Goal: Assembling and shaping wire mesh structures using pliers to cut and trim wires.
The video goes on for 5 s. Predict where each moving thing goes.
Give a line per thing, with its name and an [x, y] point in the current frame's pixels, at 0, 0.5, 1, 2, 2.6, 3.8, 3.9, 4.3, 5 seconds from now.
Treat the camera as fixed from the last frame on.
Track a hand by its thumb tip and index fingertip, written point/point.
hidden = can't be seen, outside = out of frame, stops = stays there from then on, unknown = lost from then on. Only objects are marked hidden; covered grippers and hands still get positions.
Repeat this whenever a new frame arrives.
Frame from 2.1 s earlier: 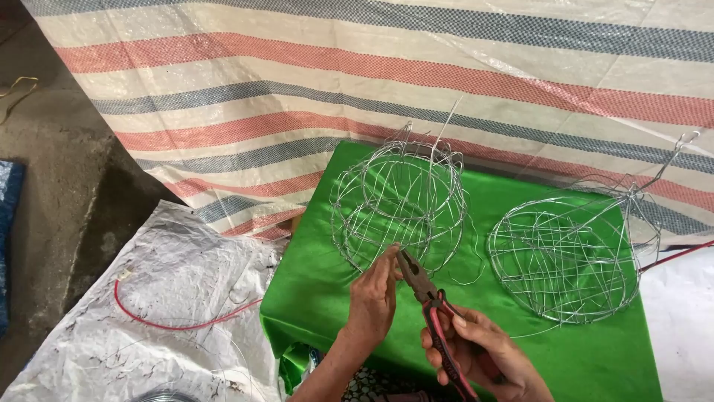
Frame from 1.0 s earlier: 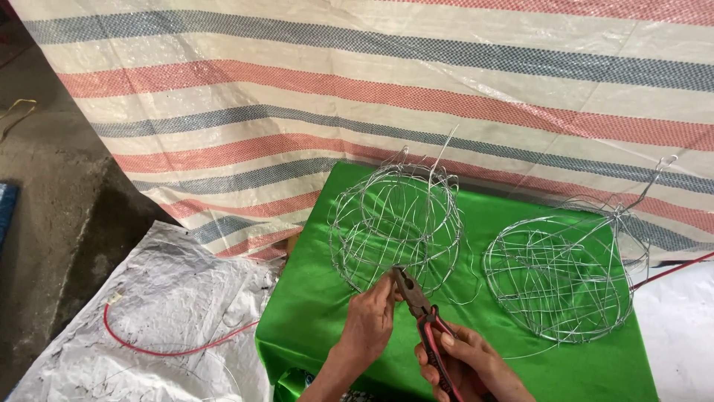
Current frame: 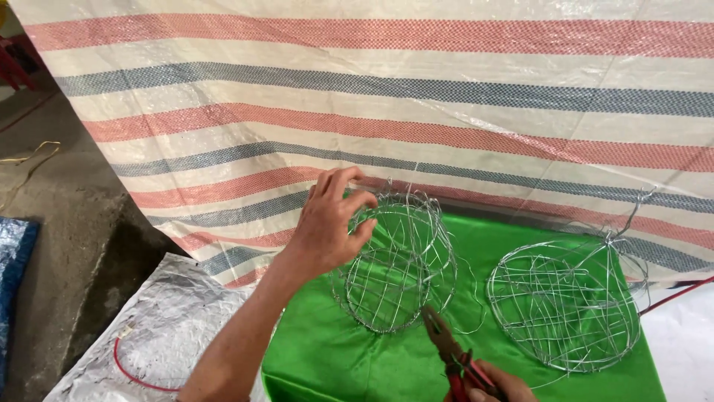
red and black pliers: [457, 358] [486, 343] [478, 332] [448, 312] stops
left hand: [375, 223]/[371, 205] [387, 220]/[379, 216] [386, 220]/[380, 221] [383, 210]/[377, 227] [375, 206]/[387, 225] [375, 235]/[357, 202] [383, 244]/[359, 200] [392, 253]/[368, 204] [397, 258]/[372, 206]

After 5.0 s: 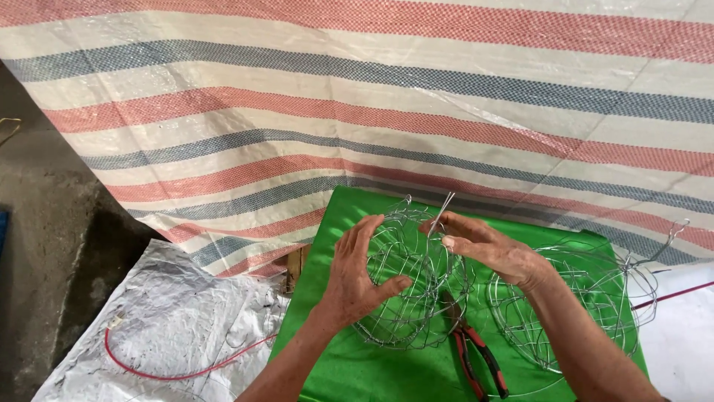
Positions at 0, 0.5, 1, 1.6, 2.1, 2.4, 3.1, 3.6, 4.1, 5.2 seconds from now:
tall wire mesh basket: [408, 277] [410, 279] [412, 287] [404, 282] [408, 287] [409, 286] [401, 285] [405, 284] [401, 290] [414, 288]
left hand: [412, 283]/[381, 219] [421, 285]/[383, 217] [416, 313]/[387, 219] [419, 312]/[390, 219] [418, 313]/[392, 223] [402, 298]/[384, 216] [408, 278]/[411, 208] [417, 282]/[413, 225] [397, 308]/[391, 210] [421, 310]/[385, 228]
right hand: [445, 241]/[425, 228] [441, 234]/[427, 227] [452, 268]/[443, 205] [430, 268]/[416, 219] [444, 259]/[425, 212] [483, 264]/[466, 225] [409, 297]/[449, 229] [420, 288]/[447, 245] [418, 306]/[463, 225] [432, 285]/[463, 220]

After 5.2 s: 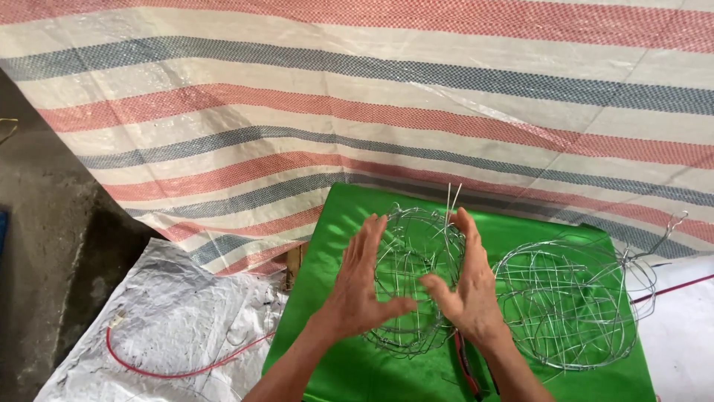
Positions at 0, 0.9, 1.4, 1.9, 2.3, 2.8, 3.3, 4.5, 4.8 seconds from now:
tall wire mesh basket: [411, 279] [402, 280] [402, 283] [396, 283] [403, 284] stops
left hand: [418, 302]/[382, 221] [417, 298]/[383, 229] [418, 301]/[377, 233] [397, 285]/[376, 266] [403, 268]/[401, 257] [395, 266]/[388, 273] [399, 264]/[406, 264] [400, 253]/[397, 257] [402, 256]/[412, 256]
right hand: [428, 275]/[460, 211] [418, 265]/[425, 238] [448, 255]/[428, 228] [443, 252]/[433, 219] [444, 253]/[435, 219] [428, 258]/[438, 223] [423, 262]/[427, 234] [430, 262]/[434, 222] [429, 261]/[428, 226]

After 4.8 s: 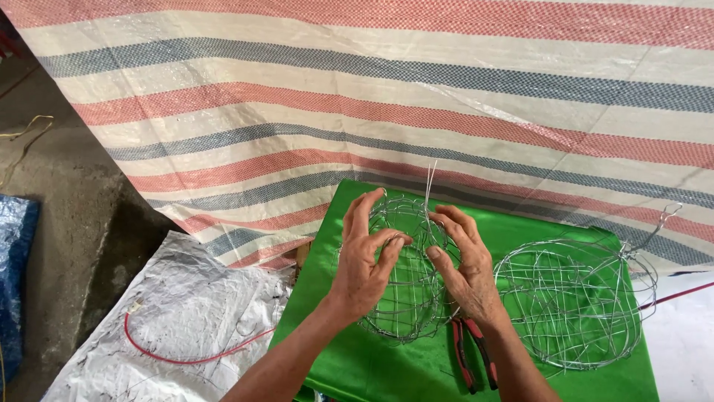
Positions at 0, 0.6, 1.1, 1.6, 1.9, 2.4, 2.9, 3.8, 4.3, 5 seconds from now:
left hand: [399, 241]/[410, 243] [393, 245]/[408, 243] [398, 244]/[395, 237] [387, 241]/[389, 207] [388, 242]/[387, 201] [408, 241]/[388, 197] [416, 251]/[396, 218] [420, 295]/[379, 217] [418, 281]/[386, 218] [424, 278]/[396, 219]
right hand: [426, 248]/[427, 215] [425, 251]/[421, 223] [428, 249]/[433, 210] [447, 250]/[438, 213] [444, 249]/[438, 214] [447, 246]/[440, 214] [453, 247]/[438, 223] [426, 259]/[420, 204] [419, 250]/[411, 215] [417, 252]/[413, 211]

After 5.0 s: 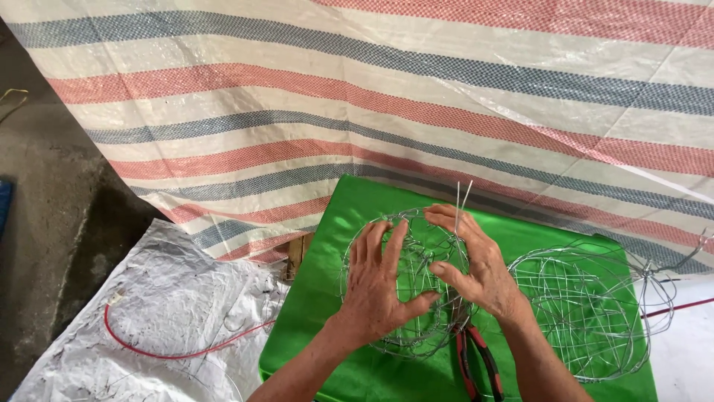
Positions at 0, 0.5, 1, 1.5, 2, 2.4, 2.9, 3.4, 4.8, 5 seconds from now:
tall wire mesh basket: [406, 281] [411, 284] [412, 292] [409, 289] [405, 285] [402, 287] [410, 290] [419, 292] stops
left hand: [435, 292]/[406, 226] [435, 293]/[408, 234] [426, 306]/[404, 232] [429, 309]/[399, 220] [423, 291]/[399, 218] [421, 296]/[402, 222] [428, 302]/[399, 215] [412, 323]/[360, 235] [449, 302]/[390, 222] [453, 290]/[389, 219]
right hand: [431, 266]/[426, 219] [423, 260]/[422, 221] [421, 276]/[439, 209] [408, 289]/[429, 214] [404, 277]/[418, 211] [402, 275]/[411, 211] [417, 288]/[438, 201] [491, 263]/[483, 228] [474, 281]/[472, 258] [476, 281]/[468, 257]

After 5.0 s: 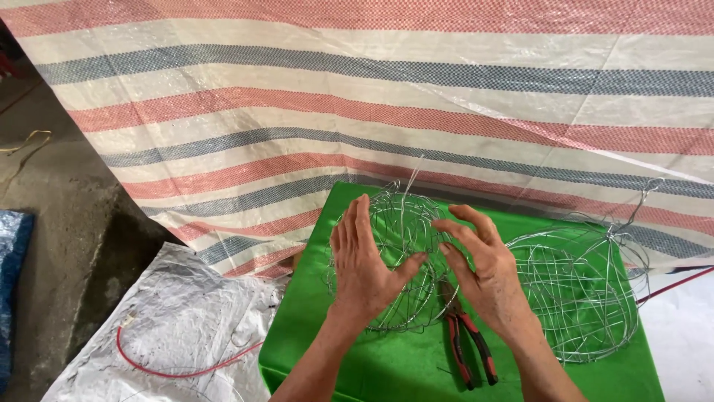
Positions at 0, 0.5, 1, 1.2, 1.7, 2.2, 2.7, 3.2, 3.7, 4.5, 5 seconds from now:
red and black pliers: [460, 323] [460, 323] [460, 323] [460, 323] [460, 323] [458, 316] [475, 340] [499, 345] [470, 336] [471, 332] [479, 329]
left hand: [424, 257]/[364, 199] [419, 250]/[378, 204] [428, 260]/[378, 208] [425, 261]/[378, 208] [415, 253]/[372, 205] [417, 281]/[375, 234] [411, 298]/[395, 271] [419, 255]/[392, 223] [420, 253]/[395, 221] [420, 256]/[396, 227] [420, 254]/[399, 225]
right hand: [445, 248]/[435, 226] [447, 252]/[442, 226] [442, 232]/[429, 221] [449, 217]/[432, 199] [470, 288]/[469, 297] [448, 359]/[457, 317] [487, 359]/[480, 338] [518, 392]/[485, 347] [497, 380]/[461, 350] [490, 359]/[465, 351] [498, 352]/[469, 345]

